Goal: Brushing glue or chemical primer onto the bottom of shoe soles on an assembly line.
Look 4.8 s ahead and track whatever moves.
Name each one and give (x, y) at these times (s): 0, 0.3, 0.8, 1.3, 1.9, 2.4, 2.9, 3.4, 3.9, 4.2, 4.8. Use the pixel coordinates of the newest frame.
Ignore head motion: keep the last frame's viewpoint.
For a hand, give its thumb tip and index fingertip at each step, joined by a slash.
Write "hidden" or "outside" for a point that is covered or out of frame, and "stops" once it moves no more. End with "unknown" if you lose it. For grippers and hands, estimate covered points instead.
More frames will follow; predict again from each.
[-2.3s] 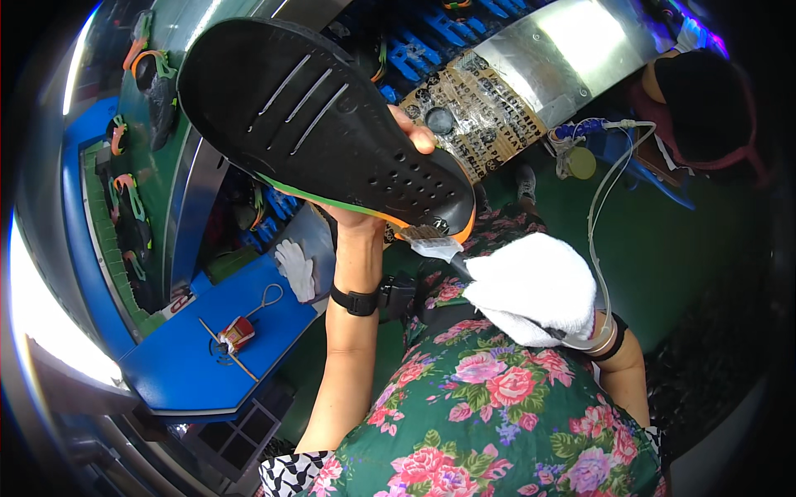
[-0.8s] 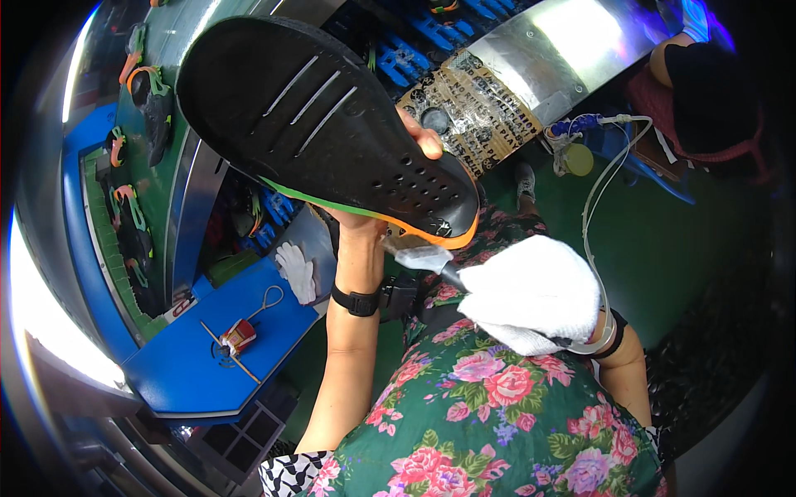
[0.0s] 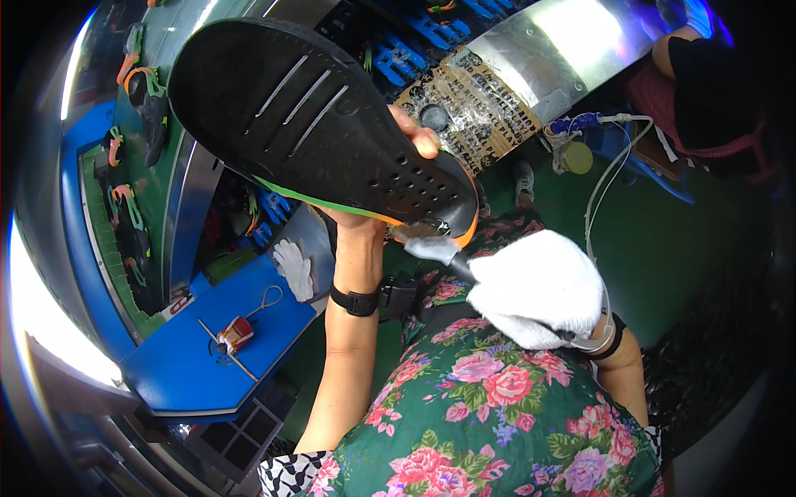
black shoe sole with orange and green trim: (323, 132) (318, 133) (322, 134) (321, 142) (338, 124) (401, 128) (444, 143) (451, 159) (435, 169) (426, 175) (416, 162)
glue brush with feed tube: (460, 265) (465, 261) (470, 252) (477, 248) (465, 241) (453, 291) (453, 250) (452, 245) (479, 180) (475, 197) (453, 175)
left hand: (271, 178)/(389, 115) (277, 172)/(380, 114) (274, 180)/(386, 115) (274, 168)/(377, 118) (282, 154)/(394, 116) (283, 123)/(418, 79) (355, 99)/(457, 102) (394, 99)/(466, 128) (398, 155)/(448, 150) (404, 181)/(438, 170) (355, 184)/(458, 141)
right hand: (486, 305)/(469, 301) (491, 300)/(472, 294) (486, 297)/(475, 282) (498, 276)/(496, 268) (482, 271)/(475, 263) (483, 311)/(471, 296) (477, 286)/(462, 282) (477, 275)/(466, 270) (496, 201)/(491, 185) (490, 223)/(483, 208) (483, 222)/(464, 200)

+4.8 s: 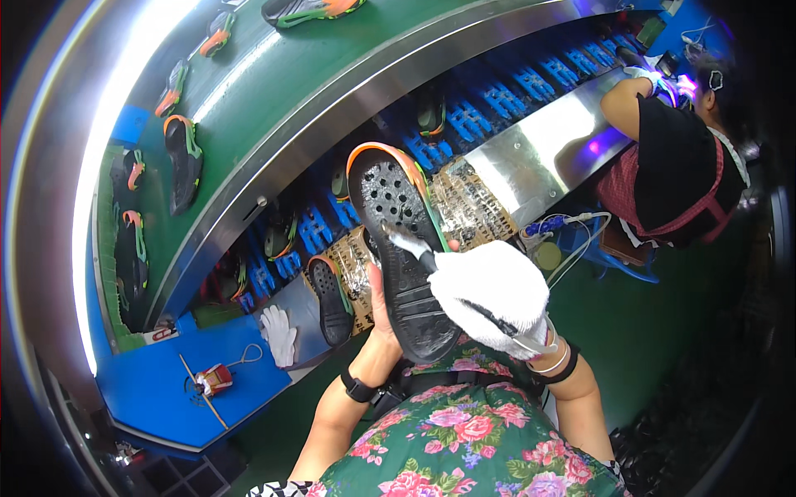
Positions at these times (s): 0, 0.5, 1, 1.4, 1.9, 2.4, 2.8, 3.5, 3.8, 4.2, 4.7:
black shoe sole with orange and green trim: (403, 252) (403, 246) (409, 222) (388, 212) (368, 229) (374, 223) (390, 225) (409, 221) (422, 233) (419, 231) (392, 218)
glue brush with feed tube: (430, 261) (403, 254) (406, 258) (398, 289) (420, 266) (408, 315) (425, 290) (417, 341) (422, 323) (417, 342) (406, 328)
left hand: (355, 263)/(437, 238) (369, 268)/(434, 252) (370, 255)/(442, 233) (352, 234)/(431, 207) (335, 231)/(408, 199) (324, 221)/(400, 189) (322, 227)/(411, 190) (344, 223)/(429, 205) (374, 225)/(417, 219) (354, 230)/(404, 220) (328, 224)/(405, 207)
right hand: (449, 295)/(437, 277) (428, 290)/(417, 269) (428, 309)/(418, 282) (423, 315)/(412, 302) (434, 308)/(424, 298) (431, 325)/(427, 315) (438, 318)/(435, 305) (440, 354)/(428, 342) (444, 355)/(429, 346) (441, 353)/(432, 346) (432, 347)/(425, 335)

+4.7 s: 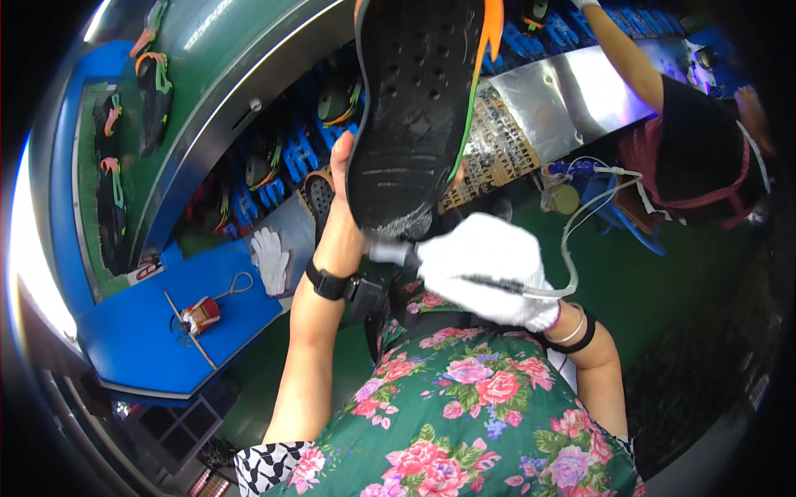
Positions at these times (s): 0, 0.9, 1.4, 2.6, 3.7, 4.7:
black shoe sole with orange and green trim: (413, 114) (416, 127) (358, 203) (373, 199) stops
glue brush with feed tube: (415, 257) (430, 240) (471, 213) (472, 198) (506, 190) (570, 170)
black shoe sole with orange and green trim: (321, 199) (321, 199) (321, 199) (294, 234) (235, 16) outside
left hand: (328, 131)/(419, 119) (344, 155)/(419, 139) (336, 211)/(368, 202) (290, 276)/(299, 258) (274, 8)/(183, 15) (303, 92)/(253, 62)
right hand: (444, 282)/(439, 267) (444, 261)/(439, 248) (475, 218)/(470, 208) (476, 201)/(472, 190) (512, 195)/(507, 181) (576, 175)/(568, 161)

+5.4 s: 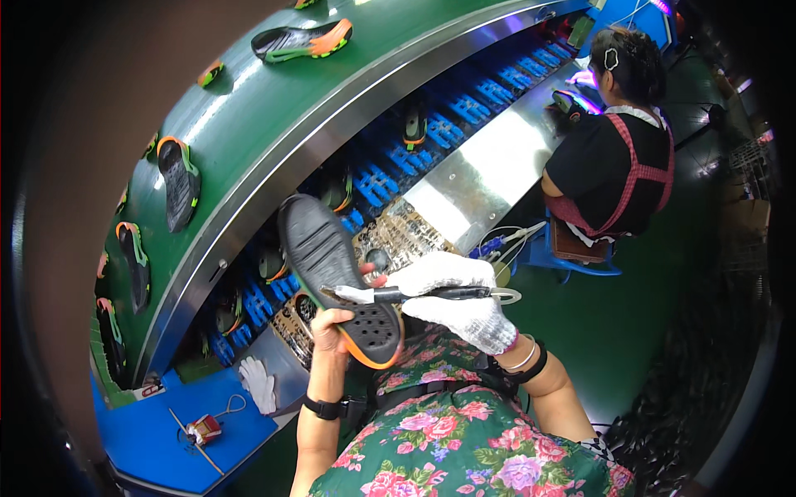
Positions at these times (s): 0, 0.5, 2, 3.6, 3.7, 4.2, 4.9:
glue brush with feed tube: (396, 294) (369, 274) (347, 300) (399, 308) (400, 312) (407, 318) (398, 329)
black shoe sole with orange and green trim: (338, 281) (352, 284) (345, 280) (350, 253) (350, 252) (339, 265) (324, 267)
left hand: (344, 318)/(358, 269) (300, 286)/(341, 250) (297, 296)/(335, 265) (314, 287)/(374, 253) (314, 291)/(374, 254) (306, 293)/(368, 267) (306, 290)/(360, 277)
right hand: (409, 307)/(405, 288) (386, 296)/(385, 289) (372, 334)/(357, 321) (423, 327)/(413, 315) (425, 325)/(415, 310) (425, 326)/(421, 317) (417, 341)/(412, 329)

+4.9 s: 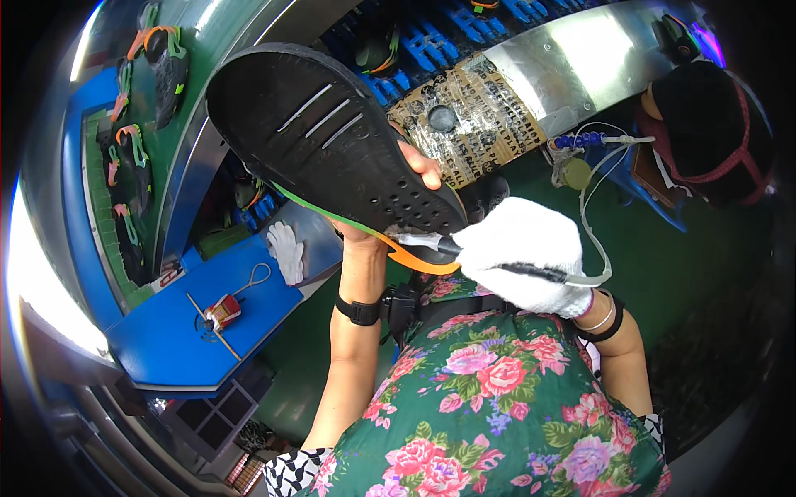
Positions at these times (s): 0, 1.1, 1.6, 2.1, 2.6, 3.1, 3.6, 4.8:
glue brush with feed tube: (450, 246) (456, 250) (463, 254) (472, 248) (476, 247) (481, 244) (480, 261) (489, 255)
black shoe sole with orange and green trim: (338, 152) (326, 133) (329, 124) (347, 117) (339, 122) (344, 124) (341, 127) (350, 124)
left hand: (319, 179)/(406, 161) (333, 168)/(410, 149) (304, 166)/(413, 131) (337, 151)/(431, 131) (322, 174)/(425, 133) (343, 178)/(435, 136) (338, 171)/(429, 133) (333, 171)/(436, 135)
right hand: (474, 267)/(470, 252) (482, 271)/(481, 265) (489, 286)/(480, 276) (493, 286)/(482, 278) (494, 278)/(496, 272) (498, 275)/(501, 268) (501, 295)/(493, 287) (507, 288)/(510, 287)

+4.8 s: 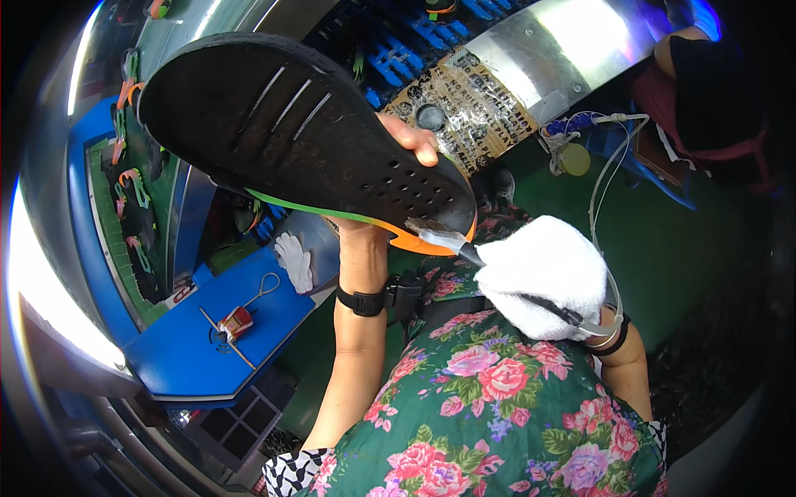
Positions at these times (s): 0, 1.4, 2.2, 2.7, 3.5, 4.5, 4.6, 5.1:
glue brush with feed tube: (471, 253) (443, 258) (444, 268) (482, 188) (437, 198) (380, 215) (407, 166) (373, 237)
black shoe sole with orange and green trim: (313, 139) (382, 123) (444, 156) (427, 147) (390, 155) (386, 160) (383, 153) (340, 151)
left hand: (302, 186)/(400, 138) (295, 138)/(425, 105) (370, 103)/(459, 123) (364, 121)/(437, 118) (339, 216)/(392, 151) (351, 188)/(411, 159) (349, 180)/(425, 133) (316, 194)/(409, 121)
right hand: (494, 285)/(494, 284) (470, 288)/(456, 282) (478, 289)/(460, 284) (502, 201)/(501, 184) (466, 226)/(457, 220) (435, 256)/(403, 231) (443, 224)/(425, 211) (416, 261)/(398, 258)

